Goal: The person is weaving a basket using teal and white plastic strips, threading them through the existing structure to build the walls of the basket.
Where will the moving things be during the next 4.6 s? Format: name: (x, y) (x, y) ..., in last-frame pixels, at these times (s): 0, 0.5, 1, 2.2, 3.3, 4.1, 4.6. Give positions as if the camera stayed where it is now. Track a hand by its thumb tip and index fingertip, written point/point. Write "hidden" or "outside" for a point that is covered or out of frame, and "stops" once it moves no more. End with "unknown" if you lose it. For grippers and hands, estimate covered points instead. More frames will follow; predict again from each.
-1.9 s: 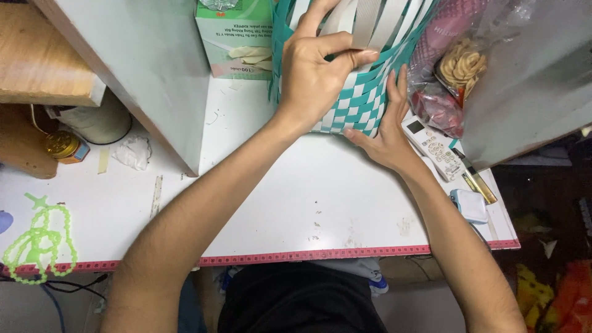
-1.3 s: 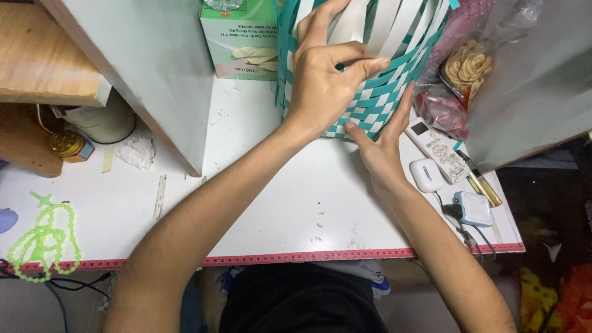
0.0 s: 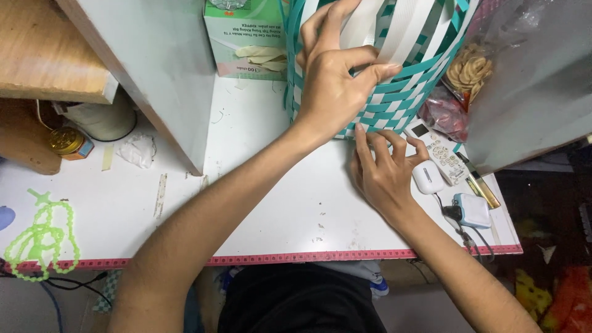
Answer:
teal and white woven basket: (376, 63) (380, 65) (381, 67) (391, 69) stops
left hand: (399, 69)/(382, 79) (403, 77)/(389, 87) (403, 77)/(397, 84) (405, 81)/(376, 93) (410, 101)/(393, 101) (405, 89)/(392, 104) (405, 97)/(393, 105)
right hand: (368, 145)/(358, 126) (374, 152)/(364, 129) (371, 149)/(363, 130) (431, 91)/(452, 68) (413, 77)/(410, 88) (407, 100)/(404, 97) (442, 92)/(450, 95)

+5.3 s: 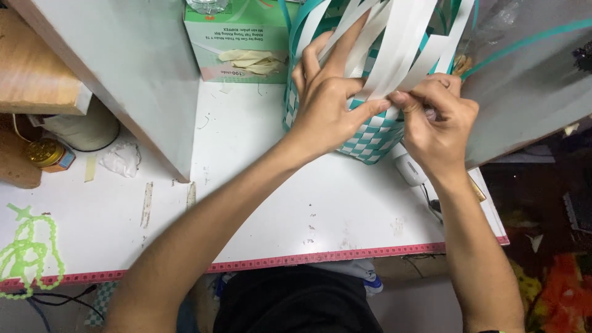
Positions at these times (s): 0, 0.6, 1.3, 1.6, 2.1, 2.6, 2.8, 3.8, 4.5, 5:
teal and white woven basket: (373, 74) (375, 77) (379, 74) (377, 72) (380, 73) (378, 74) (378, 74) (387, 67) (382, 62) (380, 66)
white plastic strip: hidden hidden hidden hidden hidden hidden hidden hidden (341, 120) (351, 135)
left hand: (391, 108)/(355, 116) (396, 109)/(345, 119) (399, 110)/(361, 123) (398, 110)/(363, 123) (396, 108)/(366, 116) (406, 117)/(384, 112) (408, 117)/(374, 120) (341, 124)/(382, 50) (329, 84)/(379, 39) (331, 79)/(382, 34)
right hand: (399, 87)/(395, 100) (394, 113)/(394, 114) (467, 62)/(472, 59) (437, 82)/(448, 77) (415, 92)/(420, 88) (420, 85)/(423, 98) (421, 89)/(429, 104) (389, 71)/(486, 19) (334, 128)/(345, 123) (334, 166)/(339, 165)

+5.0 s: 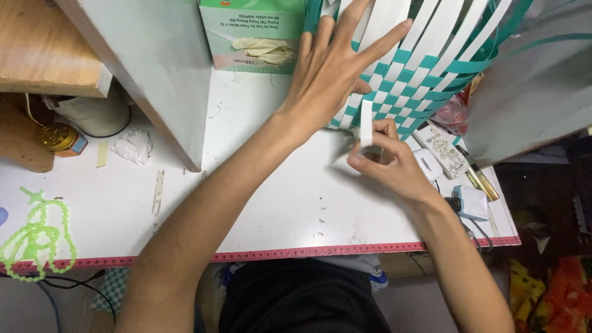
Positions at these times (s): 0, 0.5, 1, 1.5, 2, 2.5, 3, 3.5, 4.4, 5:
white plastic strip: (366, 128) (371, 130) (355, 149) (339, 223) (384, 207) (352, 205) (393, 183) (393, 49) (428, 200) (342, 196)
left hand: (347, 70)/(405, 22) (359, 75)/(405, 14) (357, 73)/(401, 15) (357, 68)/(395, 15) (370, 96)/(366, 115) (368, 110)/(360, 124) (356, 126)/(345, 135) (359, 114)/(348, 119) (355, 85)/(348, 113) (348, 98)/(361, 100)
right hand: (348, 159)/(353, 158) (364, 150)/(351, 163) (344, 197)/(336, 179) (335, 231)/(325, 223) (435, 172)/(406, 192) (364, 160)/(363, 169) (441, 133)/(444, 127) (406, 115)/(419, 89) (527, 182)/(493, 190) (358, 136)/(347, 151)

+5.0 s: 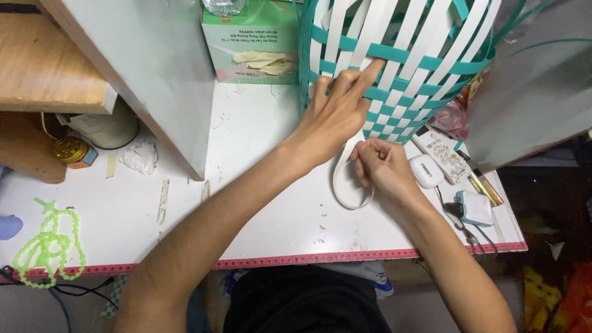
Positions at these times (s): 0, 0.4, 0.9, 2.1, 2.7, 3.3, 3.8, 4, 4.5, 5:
teal and white woven basket: (393, 67) (393, 66) (393, 67) (394, 64) (394, 67) (398, 67) (401, 73) (405, 79) (413, 73) (399, 70)
white plastic strip: (344, 202) (345, 202) (335, 185) (339, 182) (340, 183) (358, 131) (396, 111) (416, 100) (483, 64) (502, 81)
left hand: (347, 106)/(359, 108) (338, 124)/(356, 118) (348, 106)/(358, 110) (346, 112)/(342, 126) (362, 113)/(344, 127) (384, 57)/(386, 66) unknown
right hand: (358, 143)/(348, 157) (359, 142)/(352, 159) (366, 132)/(357, 139) (362, 125)/(354, 146) (357, 123)/(350, 155) (354, 129)/(342, 151) (358, 128)/(346, 142) (363, 133)/(355, 143) (409, 121)/(404, 110) (422, 110)/(413, 115)

